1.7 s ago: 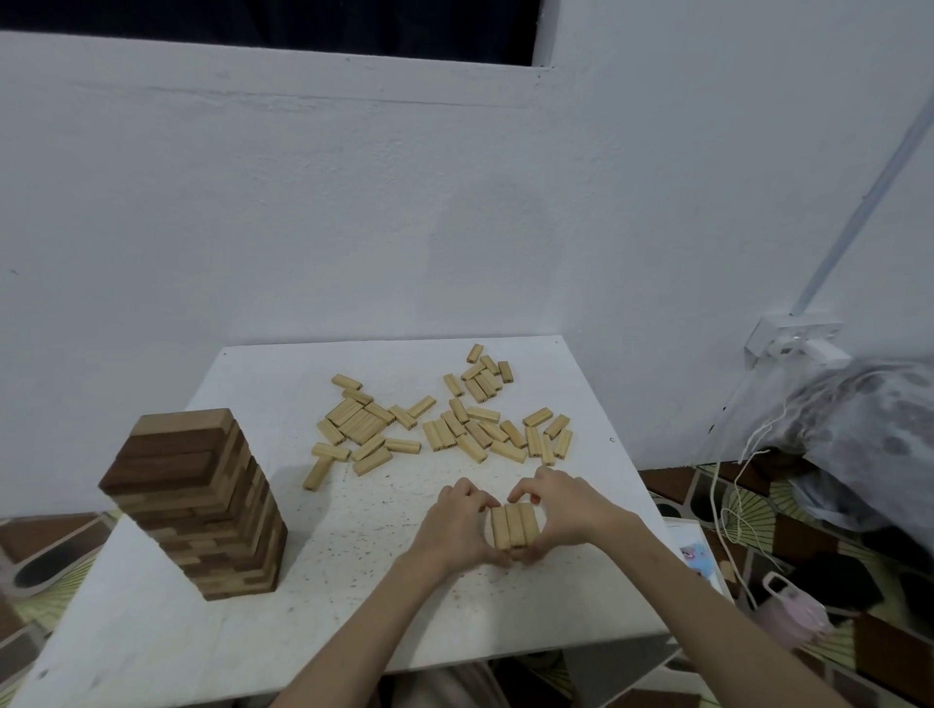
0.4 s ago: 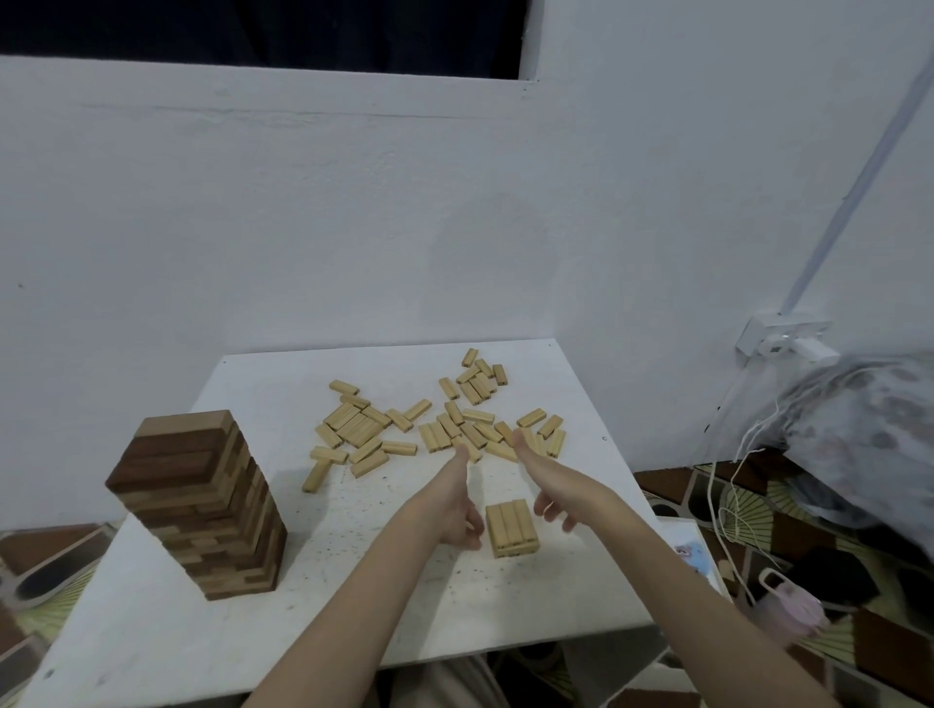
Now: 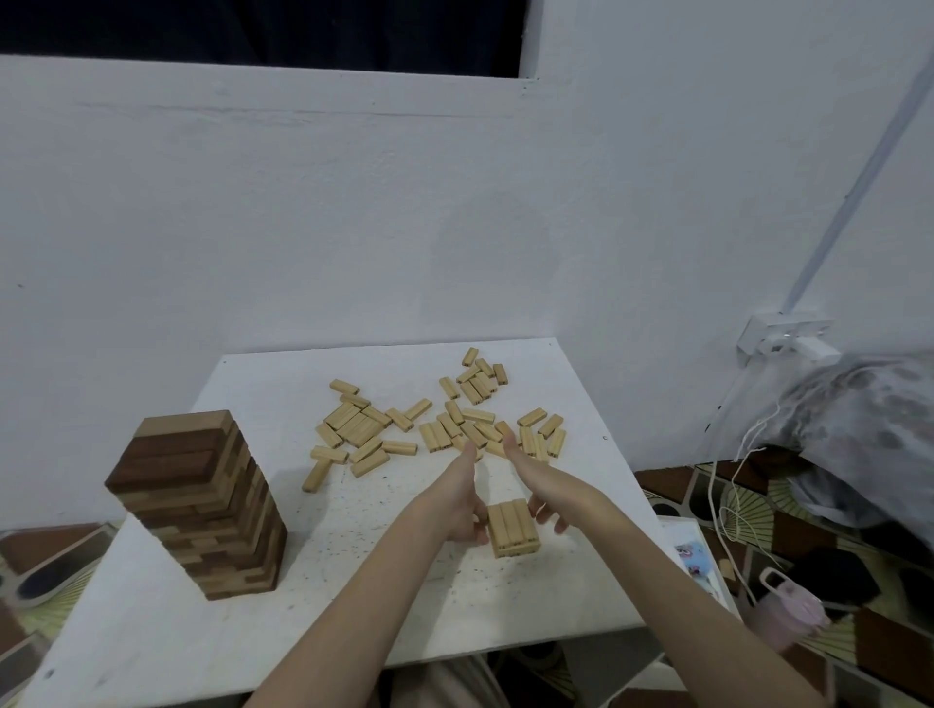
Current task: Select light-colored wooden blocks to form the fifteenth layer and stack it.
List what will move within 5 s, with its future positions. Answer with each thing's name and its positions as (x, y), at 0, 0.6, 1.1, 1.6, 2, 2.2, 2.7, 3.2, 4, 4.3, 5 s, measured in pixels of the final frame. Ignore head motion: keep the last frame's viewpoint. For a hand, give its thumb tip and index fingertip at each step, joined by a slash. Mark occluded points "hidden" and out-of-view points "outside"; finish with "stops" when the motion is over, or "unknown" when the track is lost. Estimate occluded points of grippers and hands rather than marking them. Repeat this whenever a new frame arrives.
short stack of light wooden blocks: (512, 528) (514, 527) (513, 527) (513, 527) (516, 526) (517, 526) (513, 526) (511, 527) (514, 528) (515, 529) (531, 525)
left hand: (472, 435)/(468, 484) (481, 449)/(497, 503) (490, 467)/(476, 492) (521, 566)/(481, 499) (517, 557)/(487, 505) (517, 554)/(489, 504) (513, 555)/(487, 506) (513, 556)/(487, 506) (486, 456)/(466, 505) (485, 454)/(469, 504) (495, 457)/(481, 512)
right hand: (505, 430)/(514, 456) (515, 432)/(528, 463) (520, 446)/(539, 468) (528, 562)/(512, 477) (525, 556)/(513, 489) (525, 553)/(517, 495) (513, 557)/(506, 496) (513, 558)/(509, 501) (523, 447)/(537, 469) (523, 449)/(534, 473) (538, 447)/(551, 470)

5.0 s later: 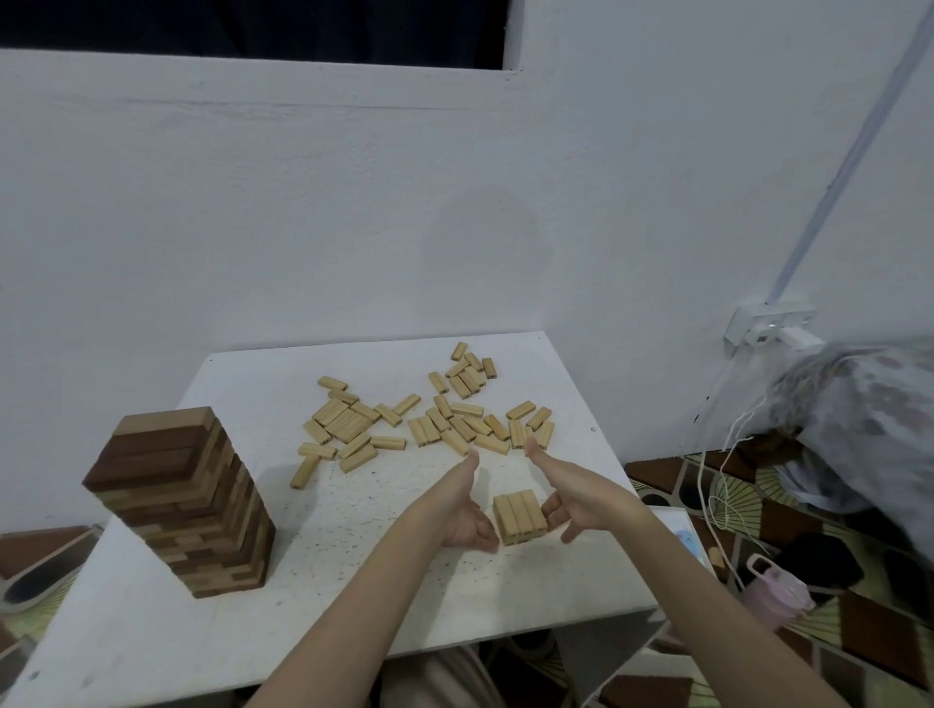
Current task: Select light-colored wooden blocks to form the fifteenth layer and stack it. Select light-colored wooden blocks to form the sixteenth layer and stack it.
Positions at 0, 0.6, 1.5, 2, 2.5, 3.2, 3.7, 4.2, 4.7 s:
light wooden block: (455, 441) (455, 441) (458, 441) (432, 478) (413, 500) stops
light wooden block: (492, 444) (492, 444) (493, 443) (463, 466) (417, 485) (417, 493) stops
light wooden block: (429, 428) (429, 428) (429, 428) (429, 428) (429, 428) (448, 457) (413, 481) stops
left hand: (482, 449)/(470, 504) (483, 449)/(472, 486) (467, 455)/(459, 443) (439, 489)/(429, 449) (429, 508)/(397, 456) (399, 501)/(411, 465) (414, 513)/(401, 462) (415, 508)/(400, 462) (410, 507)/(391, 470)
right hand: (524, 438)/(539, 462) (522, 436)/(536, 457) (505, 440)/(503, 436) (473, 470)/(472, 450) (428, 464)/(425, 450) (467, 457)/(457, 441) (440, 489)/(442, 456) (448, 498)/(448, 469) (432, 515)/(436, 472)

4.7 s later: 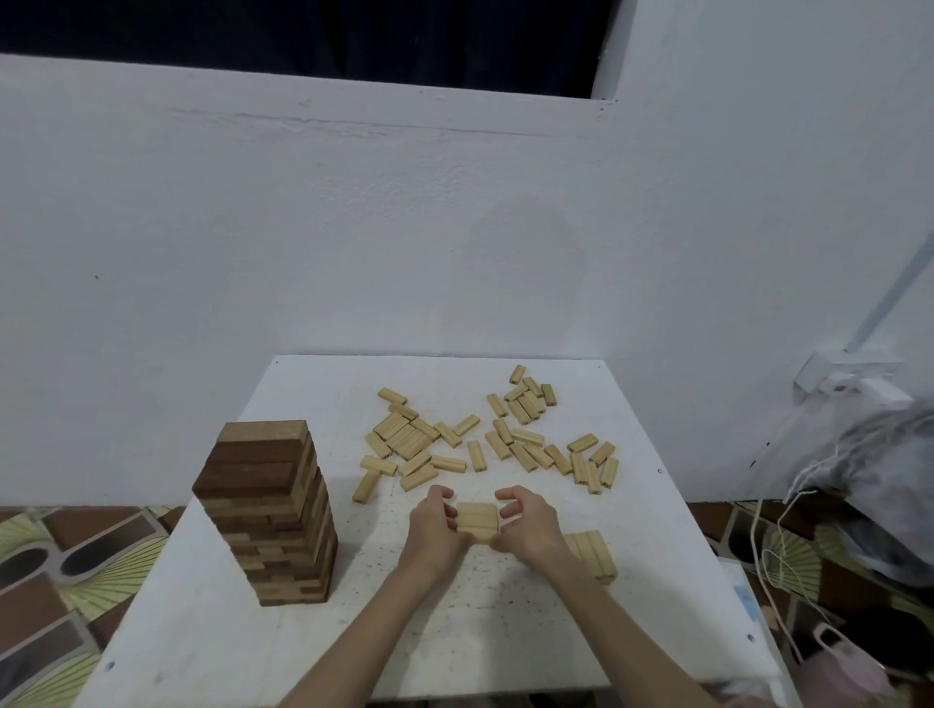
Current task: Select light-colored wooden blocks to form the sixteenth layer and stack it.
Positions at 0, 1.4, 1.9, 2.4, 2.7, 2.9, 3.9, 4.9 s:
light wooden block: (477, 534) (473, 527) (474, 527) (474, 526) (477, 524) (496, 515) (593, 561) (593, 565)
light wooden block: (477, 521) (470, 514) (469, 513) (471, 512) (474, 510) (492, 500) (587, 545) (585, 550)
light wooden block: (477, 509) (470, 502) (469, 502) (470, 501) (474, 498) (490, 488) (581, 532) (581, 537)
left hand: (473, 535)/(453, 494) (459, 522)/(441, 493) (454, 522)/(440, 493) (456, 522)/(441, 497) (460, 521)/(444, 495) (479, 510)/(461, 482) (577, 561)/(550, 525) (578, 565)/(551, 529)
right hand: (492, 546)/(497, 500) (489, 520)/(496, 495) (489, 517)/(495, 495) (488, 518)/(497, 495) (493, 516)/(499, 493) (512, 505)/(519, 480) (611, 551)/(612, 523) (607, 554)/(611, 524)

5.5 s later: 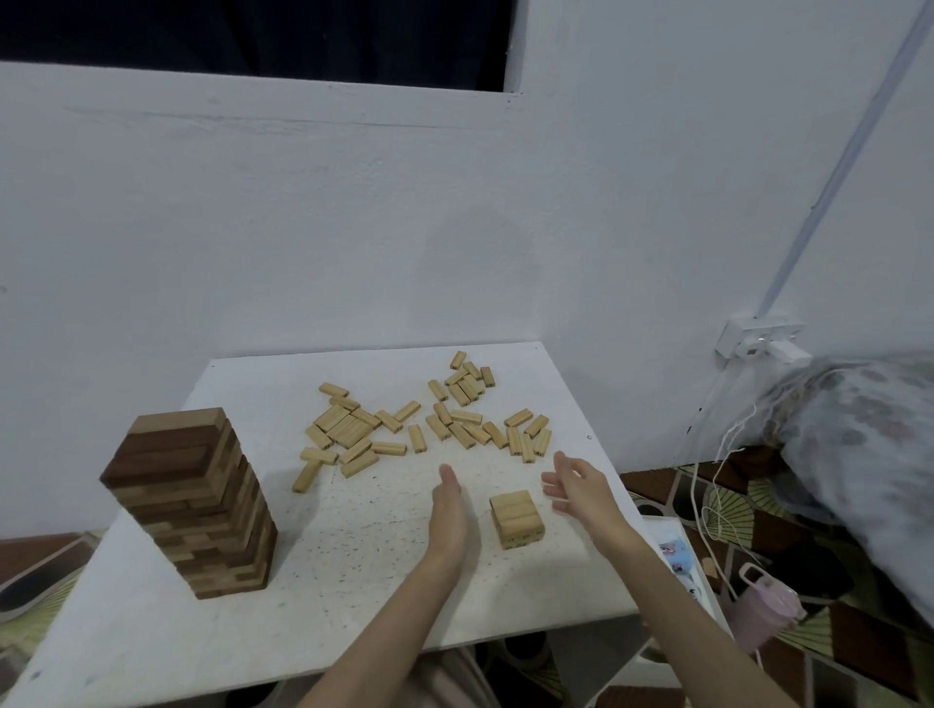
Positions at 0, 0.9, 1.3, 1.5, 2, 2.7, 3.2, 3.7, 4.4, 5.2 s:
light wooden block: (306, 476) (306, 476) (306, 476) (306, 476) (306, 476) (306, 476) (306, 476) (327, 480) (356, 486) (373, 497)
light wooden block: (358, 463) (358, 463) (358, 463) (358, 463) (358, 463) (358, 463) (358, 463) (358, 463) (358, 463) (406, 483)
light wooden block: (320, 455) (320, 455) (320, 455) (320, 455) (320, 455) (320, 455) (320, 455) (320, 455) (323, 464) (354, 484)
left hand: (446, 464)/(450, 474) (486, 496)/(511, 481) (499, 483)/(494, 492) (514, 501)/(470, 473) (530, 552)/(495, 452) (527, 500)/(481, 430) (365, 490)/(365, 473) (343, 472)/(343, 462) (344, 487)/(341, 459) (351, 493)/(344, 484)
right hand: (556, 454)/(550, 462) (557, 486)/(541, 478) (557, 490)/(536, 479) (545, 497)/(544, 471) (537, 540)/(515, 470) (527, 523)/(513, 455) (417, 492)/(413, 483) (397, 479)/(390, 467) (389, 475)/(379, 445) (408, 497)/(408, 467)

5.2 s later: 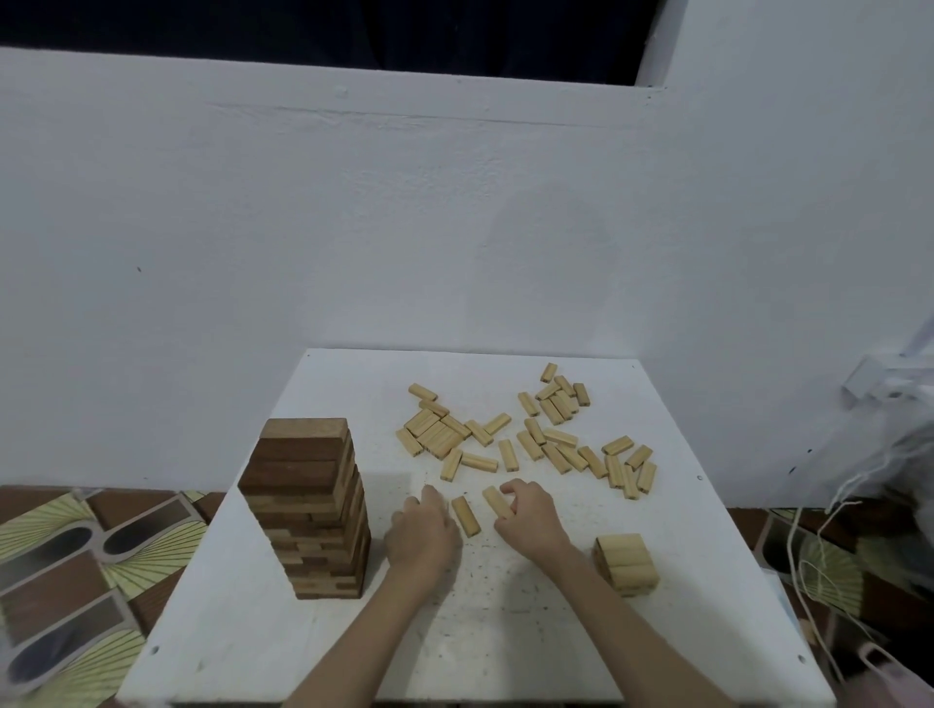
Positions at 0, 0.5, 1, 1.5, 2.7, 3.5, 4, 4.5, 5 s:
light wooden block: (466, 515) (477, 514) (486, 513) (485, 518) (490, 522) (600, 507) (636, 551) (630, 554) (630, 554)
light wooden block: (498, 504) (492, 512) (500, 514) (498, 516) (504, 519) (617, 504) (654, 550) (647, 552) (647, 554)
light wooden block: (443, 496) (464, 513) (475, 513) (472, 517) (477, 521) (584, 509) (622, 553) (614, 554) (615, 555)
left hand: (444, 508)/(436, 496) (467, 525)/(452, 487) (490, 533)/(465, 481) (485, 540)/(473, 492) (497, 541)/(481, 492) (614, 535)/(585, 478) (662, 578)/(621, 516) (654, 582)/(613, 517) (655, 575)/(600, 490)
right hand: (501, 520)/(500, 486) (519, 535)/(501, 489) (494, 539)/(492, 486) (494, 543)/(489, 491) (498, 545)/(488, 505) (613, 534)/(591, 482) (646, 576)/(626, 522) (639, 577)/(619, 525) (643, 578)/(626, 496)

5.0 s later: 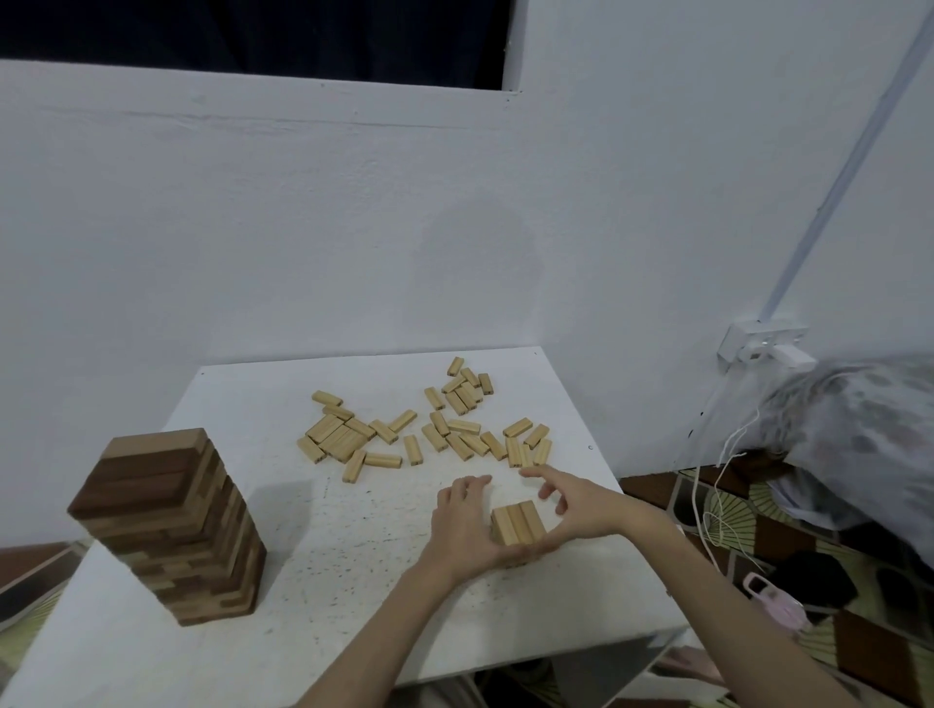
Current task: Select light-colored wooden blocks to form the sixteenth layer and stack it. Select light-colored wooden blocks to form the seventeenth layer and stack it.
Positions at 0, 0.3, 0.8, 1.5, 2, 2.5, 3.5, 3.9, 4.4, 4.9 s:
left hand: (537, 539)/(491, 469) (457, 476)/(463, 506) (470, 455)/(496, 496) (526, 569)/(487, 498) (531, 561)/(493, 508) (523, 565)/(491, 505) (464, 460)/(479, 519) (467, 461)/(484, 519) (486, 460)/(515, 514) (418, 471)/(424, 485)
right hand: (529, 544)/(516, 472) (527, 466)/(538, 472) (522, 438)/(520, 460) (542, 558)/(516, 476) (530, 558)/(513, 493) (520, 557)/(506, 494) (525, 448)/(539, 474) (527, 448)/(535, 480) (520, 448)/(520, 470) (497, 446)/(502, 455)

